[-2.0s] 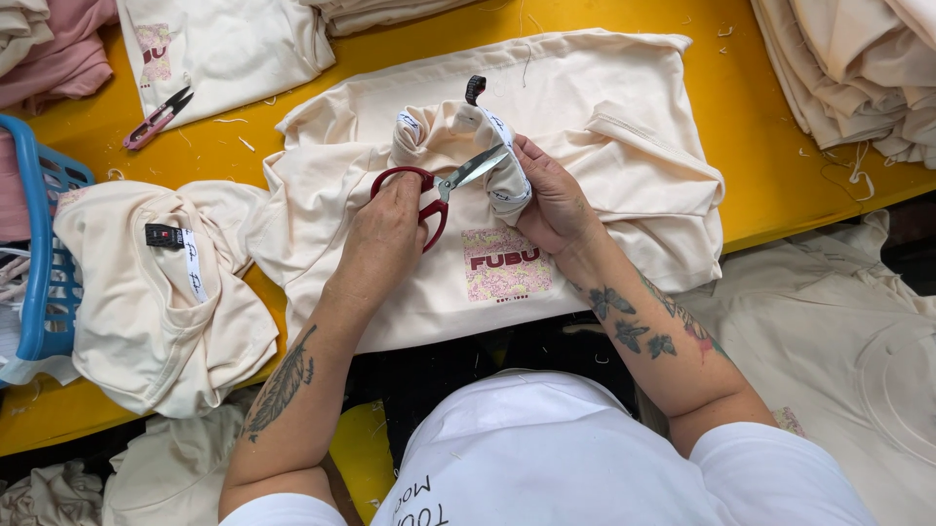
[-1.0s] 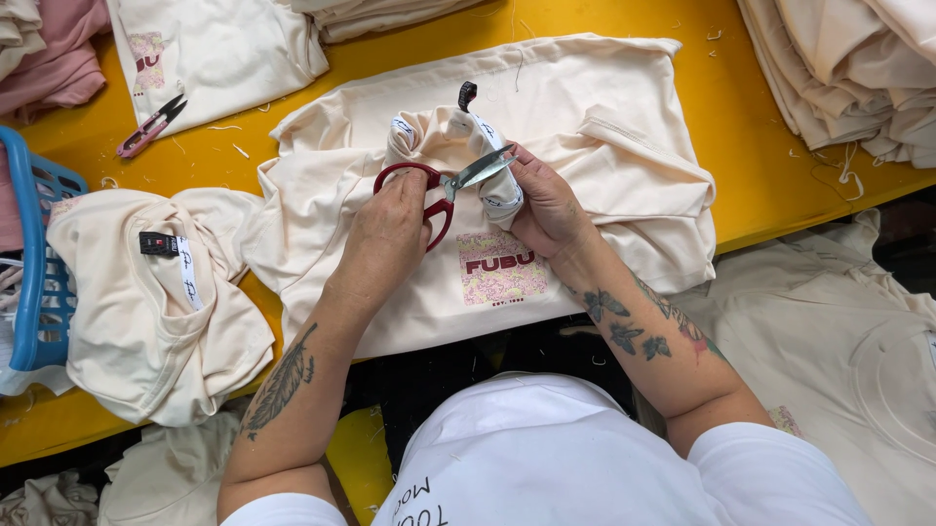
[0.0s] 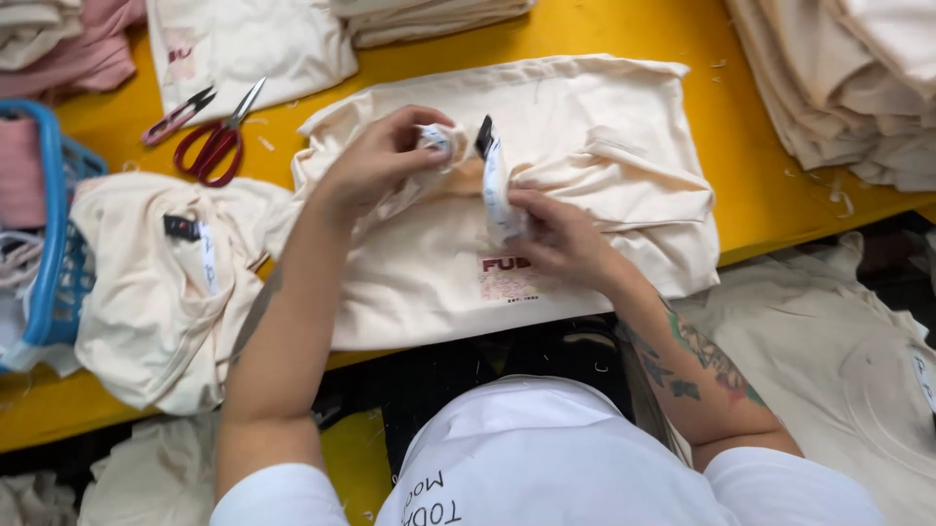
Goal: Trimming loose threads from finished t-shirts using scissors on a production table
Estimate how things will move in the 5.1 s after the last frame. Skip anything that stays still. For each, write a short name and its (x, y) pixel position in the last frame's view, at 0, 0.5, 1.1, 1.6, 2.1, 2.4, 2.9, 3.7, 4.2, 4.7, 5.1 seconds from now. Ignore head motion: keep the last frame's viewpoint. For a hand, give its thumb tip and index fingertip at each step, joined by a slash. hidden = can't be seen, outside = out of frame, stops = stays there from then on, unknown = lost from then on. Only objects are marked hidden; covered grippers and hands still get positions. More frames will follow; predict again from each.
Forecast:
red-handled scissors: (225, 131) (225, 131) (225, 131) (225, 131) (225, 131) (225, 131) (225, 131) (225, 131) (225, 131) (198, 145) (176, 129)
cream FUBU t-shirt: (505, 205) (510, 202) (483, 214) (488, 216) (492, 215) (490, 216) (510, 197) (519, 213) (518, 199) (515, 201) (535, 199)
left hand: (441, 157)/(445, 128) (427, 226)/(447, 195) (426, 159)/(432, 160) (428, 159)/(432, 158) (310, 120)/(310, 112) (277, 86)/(293, 73) (270, 100)/(276, 100) (253, 107)/(260, 106) (220, 101)/(225, 104) (205, 150)/(186, 139) (226, 161)/(195, 138)
right hand: (518, 239)/(507, 199) (626, 189)/(597, 147) outside/(604, 5) (550, 42)/(560, 50) (778, 283)/(780, 276) (731, 121)/(753, 107) (704, 14)/(702, 10) (675, 34)/(679, 35) (678, 26)/(681, 26) (484, 49)/(479, 46) (294, 130)/(303, 114)

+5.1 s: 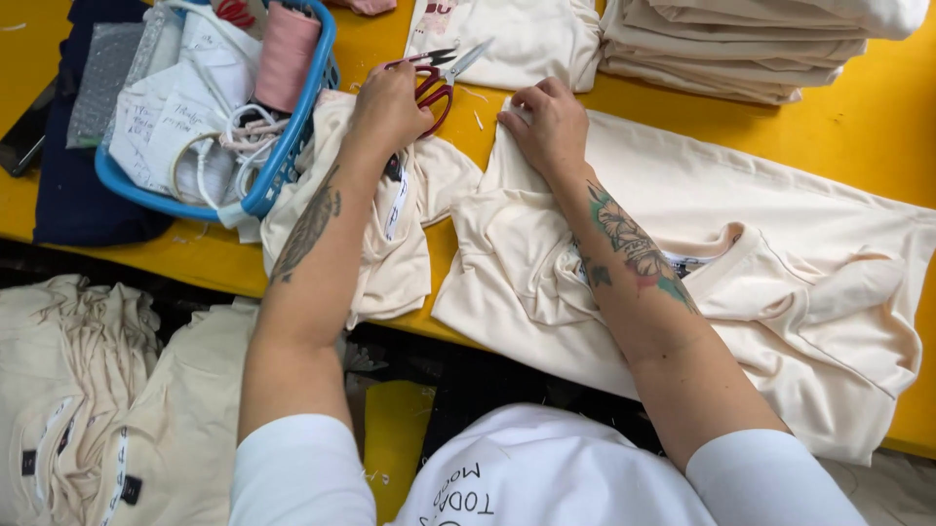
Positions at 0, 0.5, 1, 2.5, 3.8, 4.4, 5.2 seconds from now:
red-handled scissors: (439, 82) (440, 105) (440, 104) (409, 81) (471, 93) (468, 107) (455, 92)
left hand: (430, 115)/(415, 85) (411, 110)/(419, 99) (412, 113)/(416, 103) (494, 101)/(497, 103) (450, 110)/(461, 77) (444, 119)/(461, 97) (444, 112)/(442, 95)
right hand: (499, 113)/(513, 102) (518, 84)/(516, 91) (511, 100)/(508, 88) (519, 111)/(526, 109) (532, 83)/(531, 75) (535, 83)/(533, 73) (542, 77)/(539, 69)

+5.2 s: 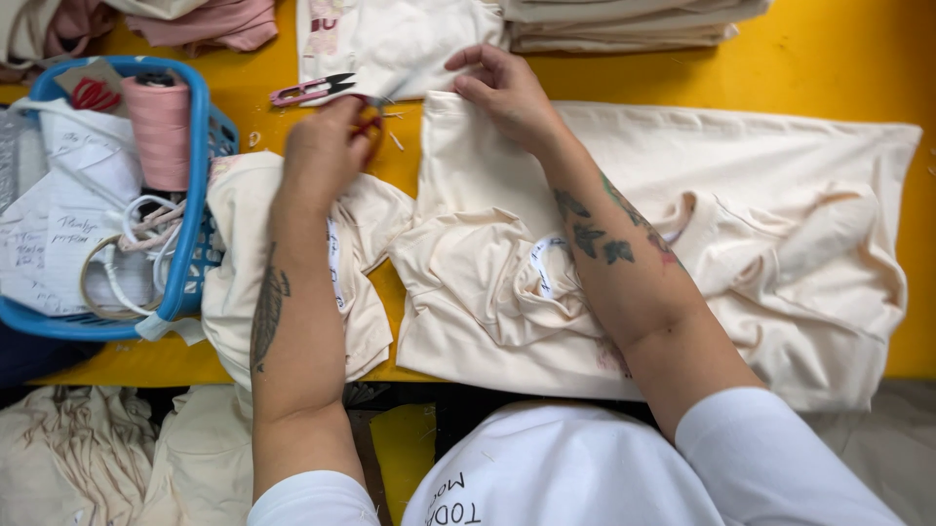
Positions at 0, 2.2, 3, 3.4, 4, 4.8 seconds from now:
red-handled scissors: (371, 110) (312, 111) stops
cream FUBU t-shirt: (651, 251) hidden (633, 238) (654, 268) (626, 251) (633, 269)

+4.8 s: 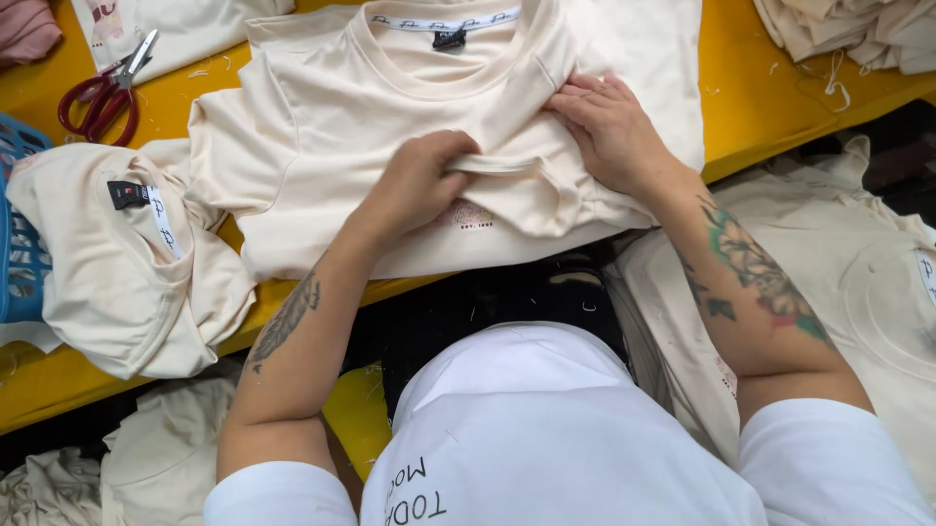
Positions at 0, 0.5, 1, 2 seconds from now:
left hand: (463, 175)/(473, 157) (434, 184)/(420, 174) (440, 205)/(426, 142) (174, 188)/(167, 191)
right hand: (561, 117)/(543, 105) (547, 211)/(563, 215) (599, 160)/(602, 156) (360, 62)/(361, 15)

